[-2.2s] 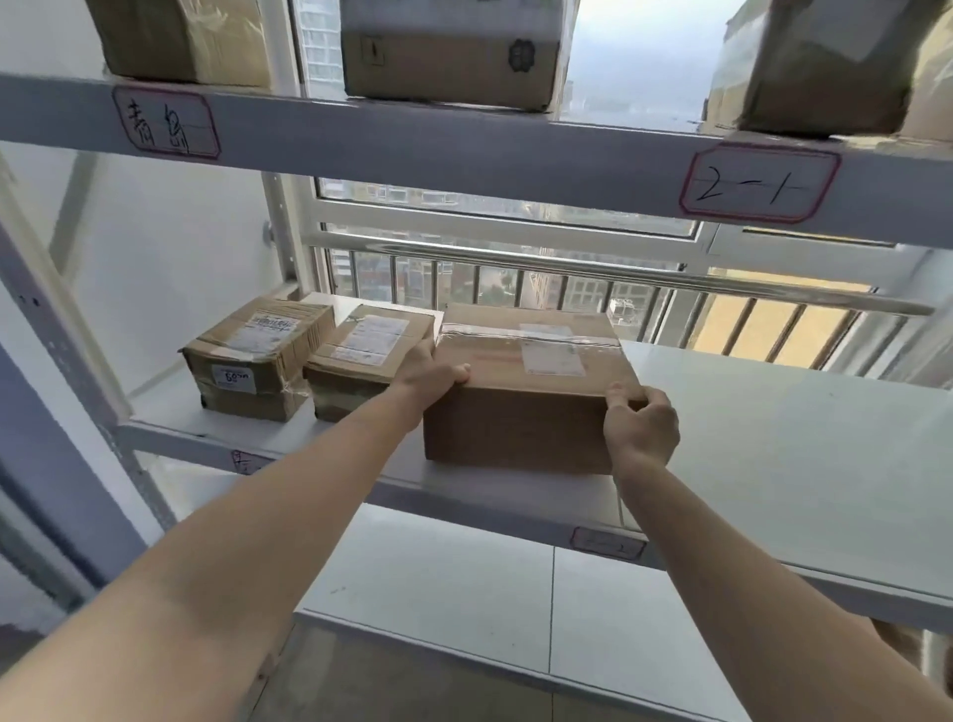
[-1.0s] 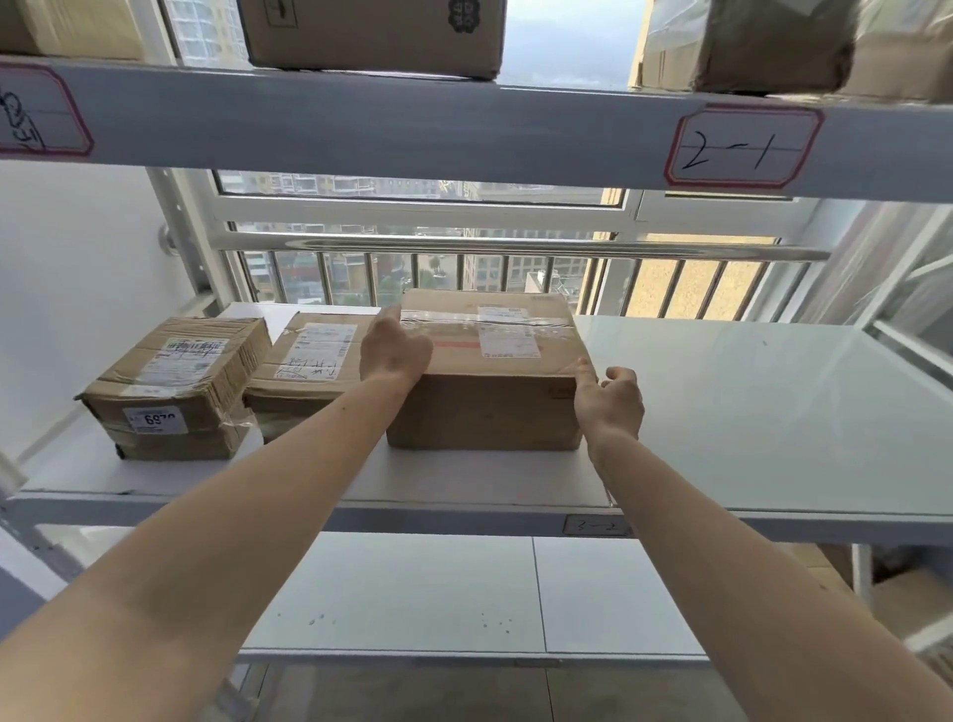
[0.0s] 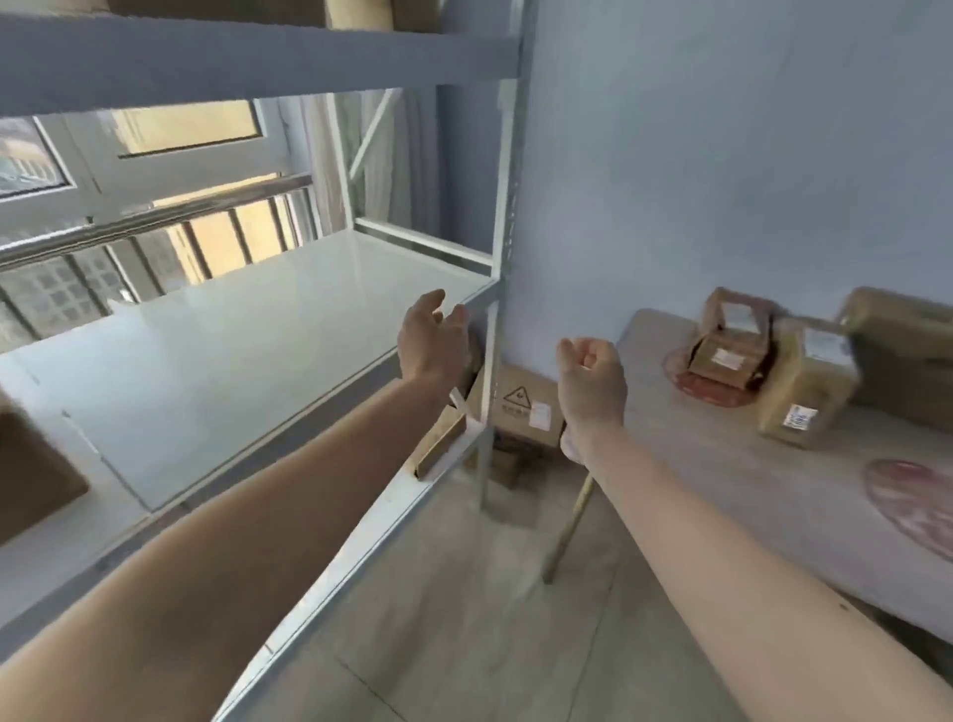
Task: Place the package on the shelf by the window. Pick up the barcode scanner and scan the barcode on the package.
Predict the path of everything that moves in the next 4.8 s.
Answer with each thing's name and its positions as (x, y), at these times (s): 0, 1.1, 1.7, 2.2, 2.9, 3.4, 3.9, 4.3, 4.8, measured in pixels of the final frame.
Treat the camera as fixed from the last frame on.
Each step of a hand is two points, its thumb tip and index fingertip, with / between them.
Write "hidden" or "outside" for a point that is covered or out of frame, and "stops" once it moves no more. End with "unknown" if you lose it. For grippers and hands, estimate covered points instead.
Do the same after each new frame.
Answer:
narrow brown box: (806, 381) (806, 381) (812, 373) (844, 388) outside outside outside outside outside
left hand: (458, 303)/(440, 289) (893, 322)/(867, 312) (826, 349)/(779, 344) (876, 382)/(847, 379) outside outside/(933, 360) outside/(947, 373) outside/(946, 373) outside/(952, 378)
right hand: (566, 341)/(570, 347) outside (874, 358)/(860, 368) (906, 370)/(896, 377) outside outside outside outside outside

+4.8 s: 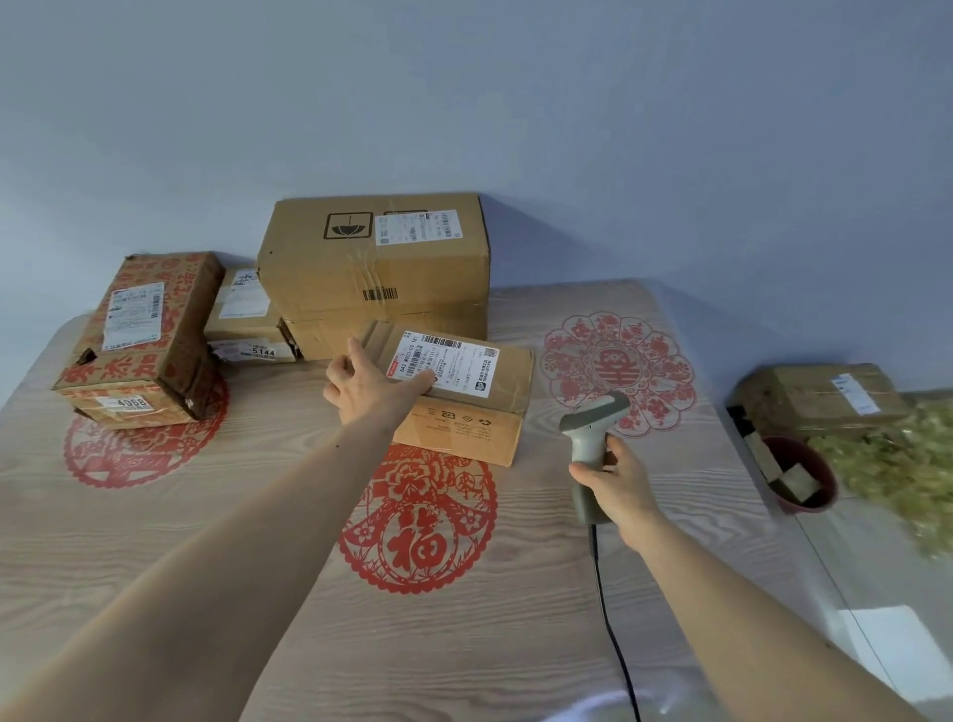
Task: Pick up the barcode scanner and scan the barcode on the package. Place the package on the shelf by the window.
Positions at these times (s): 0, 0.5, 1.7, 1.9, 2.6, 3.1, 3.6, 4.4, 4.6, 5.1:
narrow brown box: (451, 390) (463, 404) (468, 405) (465, 403) (478, 396) (480, 398) (477, 397) (171, 458) outside outside
corded barcode scanner: (590, 447) (512, 392) (473, 397) (513, 381) (618, 427) (605, 462) (584, 483) (584, 483) hidden hidden
left hand: (430, 372)/(350, 339) (430, 377)/(373, 369) (411, 373)/(381, 370) (408, 369)/(380, 367) (395, 368)/(376, 369) (397, 369)/(368, 366) (397, 369)/(376, 399) (108, 406)/(43, 432) outside unknown
right hand: (570, 466)/(580, 443) (483, 397)/(502, 407) (450, 395)/(465, 427) (490, 375)/(500, 394) (591, 436)/(610, 443) (574, 482)/(606, 484) (567, 340)/(549, 371) (285, 369)/(298, 386) (127, 415)/(146, 440) outside

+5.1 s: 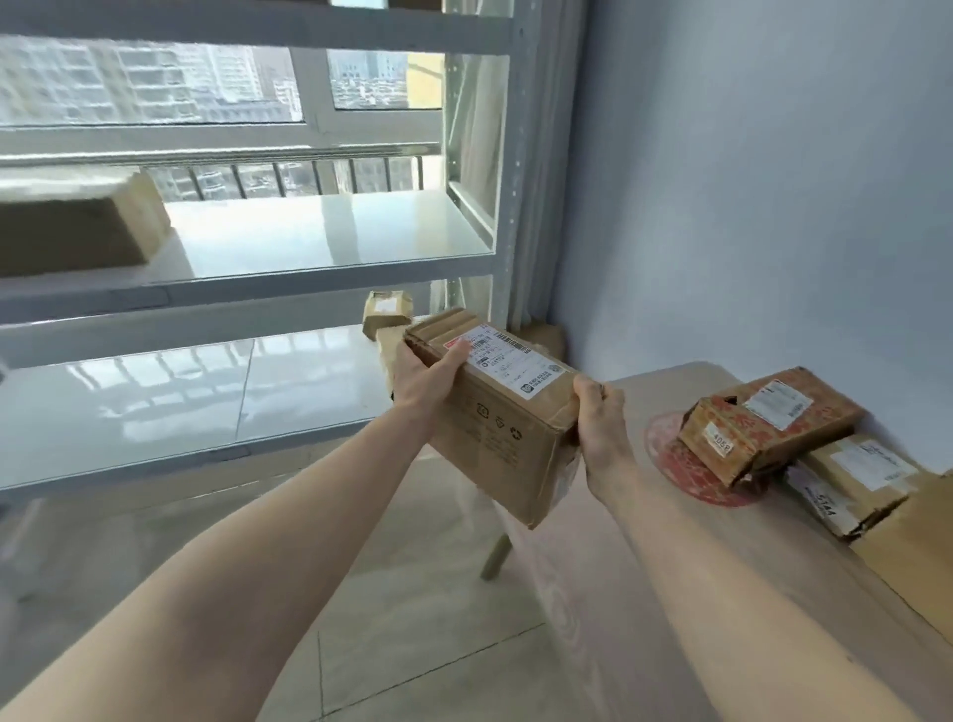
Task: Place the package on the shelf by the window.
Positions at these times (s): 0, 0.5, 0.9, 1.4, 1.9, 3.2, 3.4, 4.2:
narrow brown box: (496, 411) (235, 287) (96, 203) (109, 156) (125, 154) (100, 144) (100, 144) hidden
left hand: (469, 337)/(428, 336) (254, 234)/(229, 246) (153, 169)/(152, 187) (164, 149)/(148, 153) (155, 160)/(163, 162) (114, 115)/(108, 111) (145, 101)/(141, 95) (425, 190)/(434, 184)
right hand: (572, 376)/(562, 393) (351, 264)/(355, 271) (235, 191)/(245, 204) (202, 150)/(214, 165) (196, 153)/(212, 164) (195, 153)/(219, 167) (226, 153)/(244, 167) (464, 240)/(484, 256)

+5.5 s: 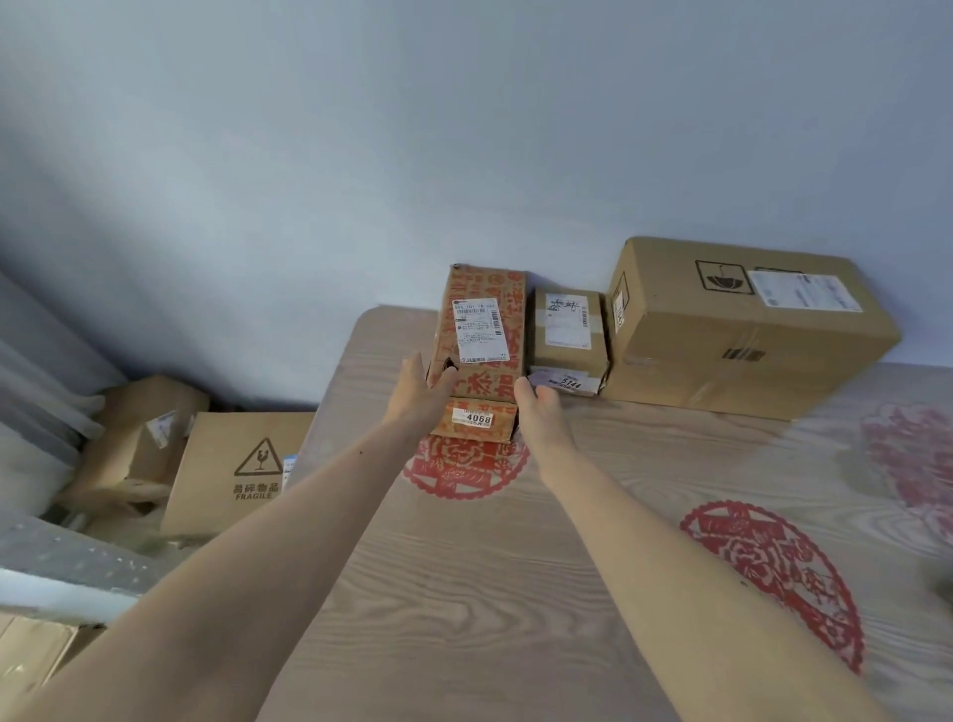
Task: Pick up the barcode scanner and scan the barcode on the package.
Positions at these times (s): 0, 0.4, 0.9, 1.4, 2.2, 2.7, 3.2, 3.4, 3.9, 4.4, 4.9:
red-printed cardboard box: (479, 350) (486, 351) (531, 451) (663, 510) (770, 505) (842, 516) (865, 517) (860, 515) (863, 516) (901, 532) (878, 516)
left hand: (455, 361)/(420, 351) (466, 374)/(451, 381) (543, 454)/(496, 461) (701, 538)/(654, 537) (806, 514)/(709, 493) (888, 516)/(777, 505) (858, 523)/(760, 470) (854, 524)/(758, 469) (861, 523)/(763, 472) (881, 527)/(784, 475) (789, 492)/(741, 446)
right hand: (516, 372)/(515, 393) (516, 366)/(504, 389) (617, 432)/(589, 463) (777, 508)/(762, 526) (861, 539)/(864, 525) outside outside outside outside outside (941, 573)/(942, 590)

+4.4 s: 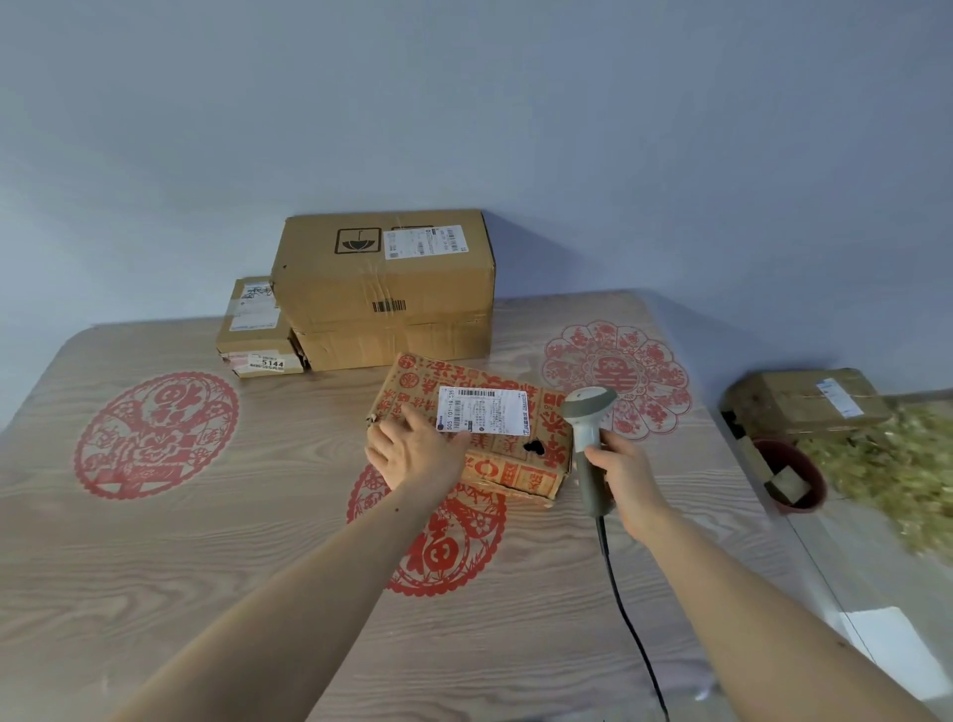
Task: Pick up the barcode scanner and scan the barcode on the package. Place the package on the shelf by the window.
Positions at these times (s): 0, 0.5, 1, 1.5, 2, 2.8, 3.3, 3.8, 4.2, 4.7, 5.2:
red-printed cardboard box: (474, 424) (476, 417) (475, 424) (475, 424) (474, 423) (478, 424) (478, 424) (478, 424) (474, 424) (463, 429) (387, 432)
corded barcode scanner: (588, 439) (500, 432) (480, 432) (480, 431) (496, 427) (638, 471) (625, 483) (626, 480) (633, 467) stops
left hand: (464, 425)/(397, 400) (411, 414)/(381, 385) (410, 419)/(382, 394) (410, 419)/(381, 393) (408, 419)/(386, 397) (403, 416)/(373, 389) (404, 417)/(373, 392) (405, 417)/(370, 390) (406, 415)/(367, 438) (411, 423)/(344, 415) (323, 432)/(281, 437)
right hand: (585, 451)/(574, 439) (477, 449)/(486, 462) (456, 447)/(465, 461) (456, 444)/(465, 462) (470, 440)/(481, 460) (614, 480)/(632, 492) (601, 501)/(624, 503) (596, 491)/(657, 483) (554, 393)/(586, 379) (527, 401)/(564, 389) (453, 399)/(493, 383)

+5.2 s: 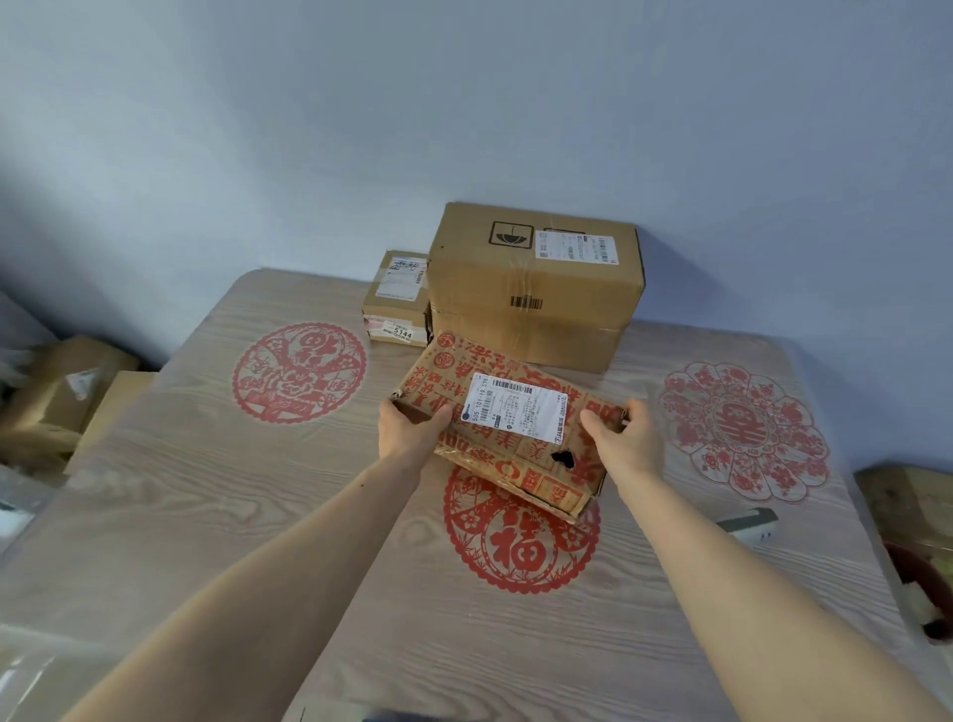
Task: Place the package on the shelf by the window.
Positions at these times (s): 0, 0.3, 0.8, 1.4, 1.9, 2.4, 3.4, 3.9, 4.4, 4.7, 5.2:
red-printed cardboard box: (506, 423) (404, 417) (155, 516) outside outside hidden hidden hidden hidden hidden hidden
left hand: (449, 407)/(408, 402) (341, 418)/(300, 414) (45, 543)/outside outside unknown
right hand: (581, 408)/(620, 402) (474, 400)/(515, 378) (250, 439)/(287, 390) outside outside outside outside unknown

